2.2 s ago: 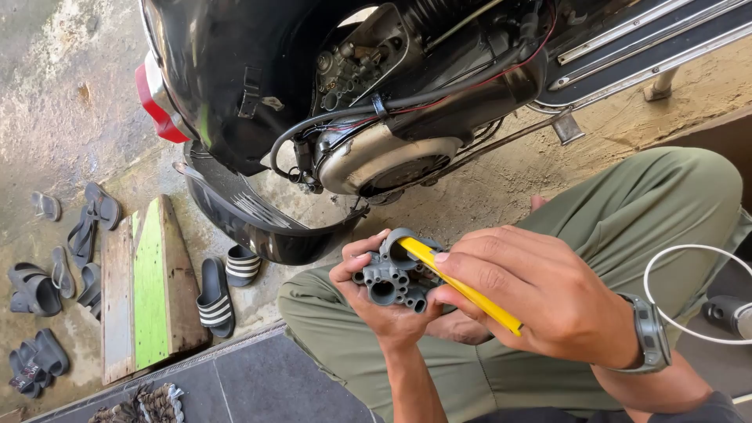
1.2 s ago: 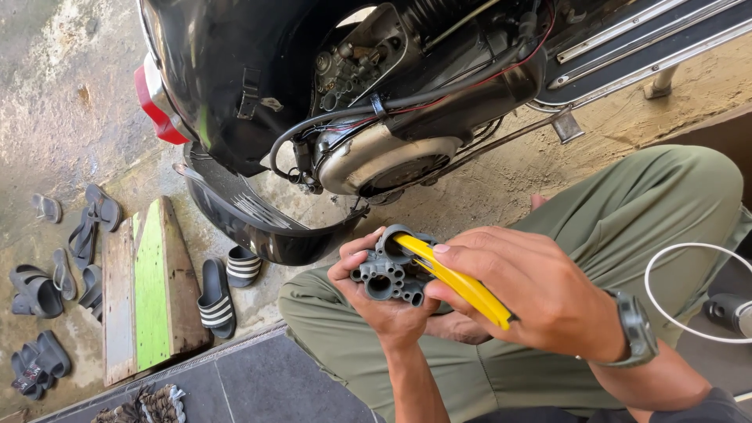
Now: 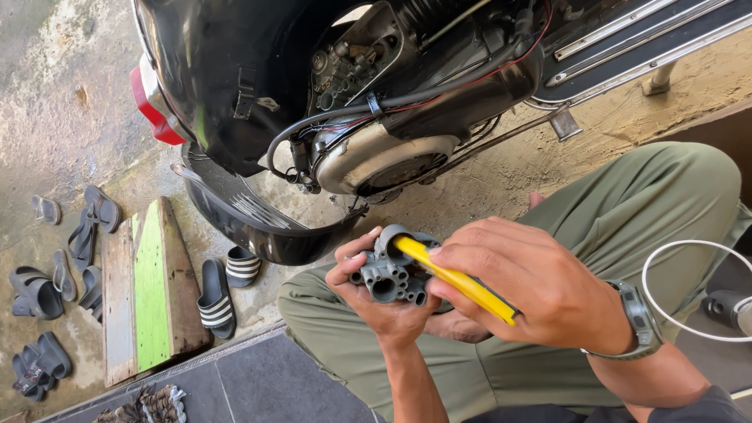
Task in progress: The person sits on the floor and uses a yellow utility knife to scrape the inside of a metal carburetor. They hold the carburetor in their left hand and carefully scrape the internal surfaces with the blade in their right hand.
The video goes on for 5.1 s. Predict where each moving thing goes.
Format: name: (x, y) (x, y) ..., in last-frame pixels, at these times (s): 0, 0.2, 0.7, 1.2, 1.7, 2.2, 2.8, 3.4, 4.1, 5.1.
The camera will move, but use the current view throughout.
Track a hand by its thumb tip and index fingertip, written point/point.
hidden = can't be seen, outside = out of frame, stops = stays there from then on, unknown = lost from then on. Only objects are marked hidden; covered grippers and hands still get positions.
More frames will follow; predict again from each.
grey metal carburetor: (396, 271) (398, 271) (398, 271) (397, 272) (398, 272) (404, 268) (410, 267) (413, 264) (412, 262) (410, 277)
yellow utility knife: (457, 280) (459, 280) (461, 278) (459, 278) (463, 281) (469, 274) (477, 270) (481, 273) (480, 266) (580, 230)
left hand: (439, 289)/(363, 261) (442, 287)/(364, 262) (440, 284)/(366, 262) (438, 284)/(366, 265) (441, 282)/(367, 266) (445, 283)/(372, 257) (445, 295)/(383, 246) (450, 295)/(384, 244) (456, 285)/(384, 246) (450, 313)/(377, 260)
right hand: (438, 291)/(432, 258) (440, 290)/(433, 259) (443, 286)/(436, 255) (444, 285)/(438, 252) (442, 287)/(437, 259) (447, 274)/(444, 248) (454, 269)/(445, 246) (457, 270)/(449, 251) (456, 268)/(449, 243) (575, 227)/(580, 194)

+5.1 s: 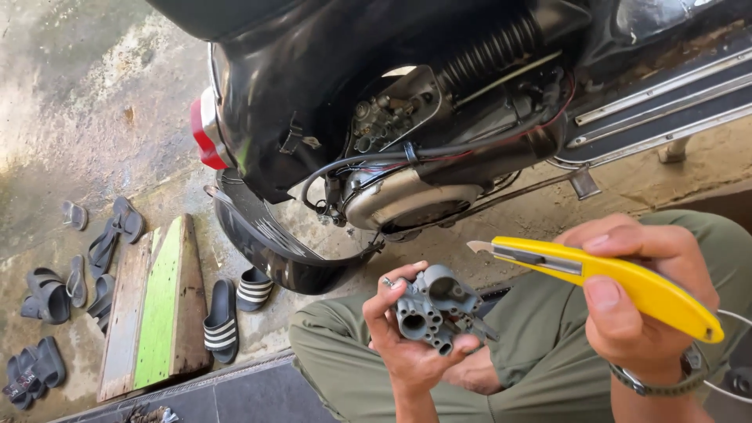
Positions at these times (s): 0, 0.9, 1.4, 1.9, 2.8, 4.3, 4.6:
grey metal carburetor: (436, 308) (421, 298) (417, 295) (427, 293) stops
yellow utility knife: (605, 280) (545, 306) (537, 319) (554, 324) (560, 339) (553, 348) (543, 336)
left hand: (473, 347)/(405, 288) (460, 327)/(391, 279) (458, 325)/(394, 274) (467, 322)/(400, 273) (467, 316)/(401, 277) (459, 310)/(400, 280) (459, 309)/(400, 276)
right hand: (601, 276)/(606, 246) (507, 307)/(524, 269) (474, 320)/(481, 291) (491, 314)/(478, 291) (469, 325)/(463, 306) (462, 330)/(465, 308) (460, 337)/(461, 304)

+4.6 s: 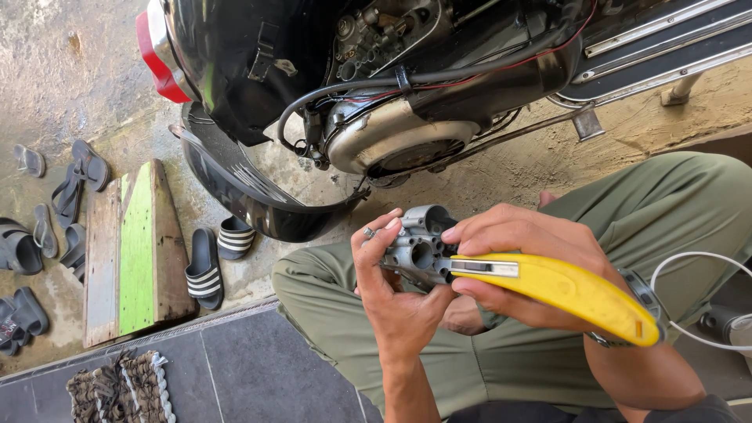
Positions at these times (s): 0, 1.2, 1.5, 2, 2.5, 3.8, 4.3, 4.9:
yellow utility knife: (555, 287) (552, 255) (552, 261) (545, 270) (543, 270) (536, 311) (537, 320) (540, 319)
left hand: (458, 260)/(396, 226) (461, 265)/(397, 225) (464, 263)/(397, 221) (459, 258)/(396, 222) (455, 257)/(392, 223) (446, 257)/(377, 229) stops
right hand: (462, 289)/(464, 254) (470, 277)/(470, 227) (481, 273)/(467, 243) (472, 277)/(472, 241) (467, 283)/(467, 241) (466, 297)/(460, 268) (457, 297)/(469, 272) (458, 293)/(470, 274)

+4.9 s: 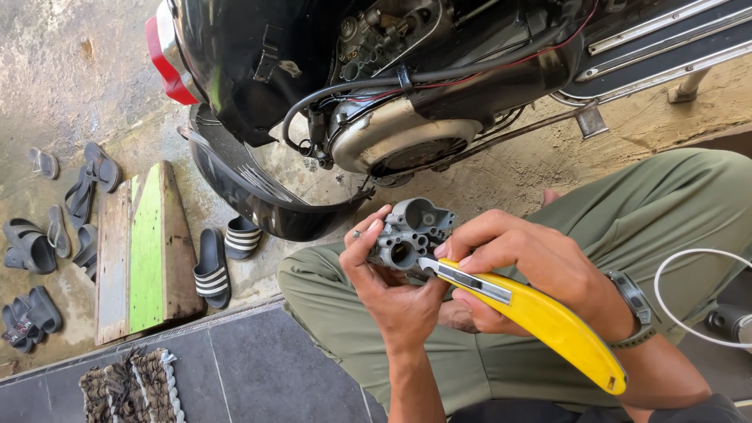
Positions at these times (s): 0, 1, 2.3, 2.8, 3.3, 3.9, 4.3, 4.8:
grey metal carburetor: (412, 236) (410, 238) (444, 269) (457, 277) (460, 277) stops
yellow utility knife: (537, 314) (534, 318) (580, 237) (580, 209) (576, 199) (574, 198) (578, 199) (585, 205)
left hand: (453, 252)/(378, 228) (450, 254)/(376, 231) (477, 291)/(411, 231) (487, 301)/(432, 232) (491, 306)/(439, 234) (491, 308)/(443, 235) stops
right hand: (456, 288)/(468, 269) (456, 294)/(467, 274) (488, 259)/(475, 227) (483, 246)/(489, 217) (484, 239)/(471, 219) (483, 242)/(470, 222) (485, 243)/(472, 223) (485, 245)/(477, 225)

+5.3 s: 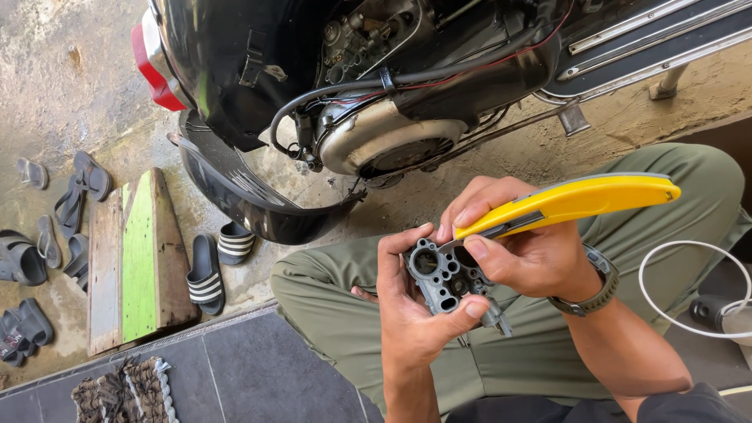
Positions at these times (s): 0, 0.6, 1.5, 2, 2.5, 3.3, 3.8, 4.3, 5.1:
yellow utility knife: (565, 201) (572, 207) (579, 209) (576, 210) (579, 214) (577, 216) (575, 216) (575, 218) (580, 222)
right hand: (469, 242)/(464, 222) (474, 252)/(465, 236) (474, 247)/(469, 230) (471, 250)/(467, 234) stops

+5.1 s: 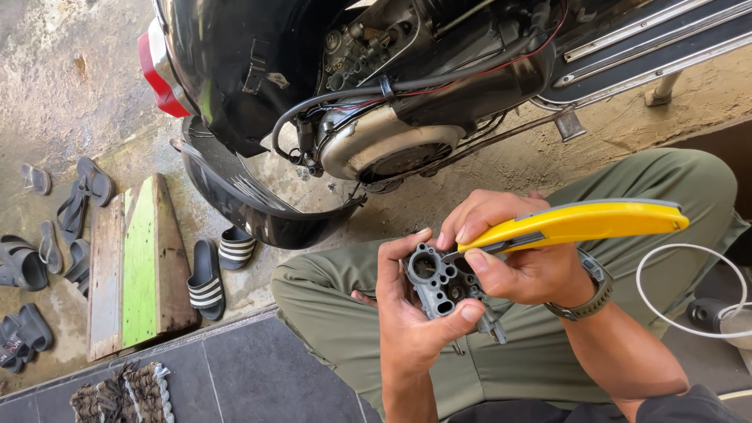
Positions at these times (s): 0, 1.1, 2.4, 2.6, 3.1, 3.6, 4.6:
yellow utility knife: (571, 223) (572, 234) (570, 246) (574, 243) stops
right hand: (467, 255)/(463, 239) (470, 268)/(465, 251) (465, 272)/(464, 255) (464, 264)/(467, 246) stops

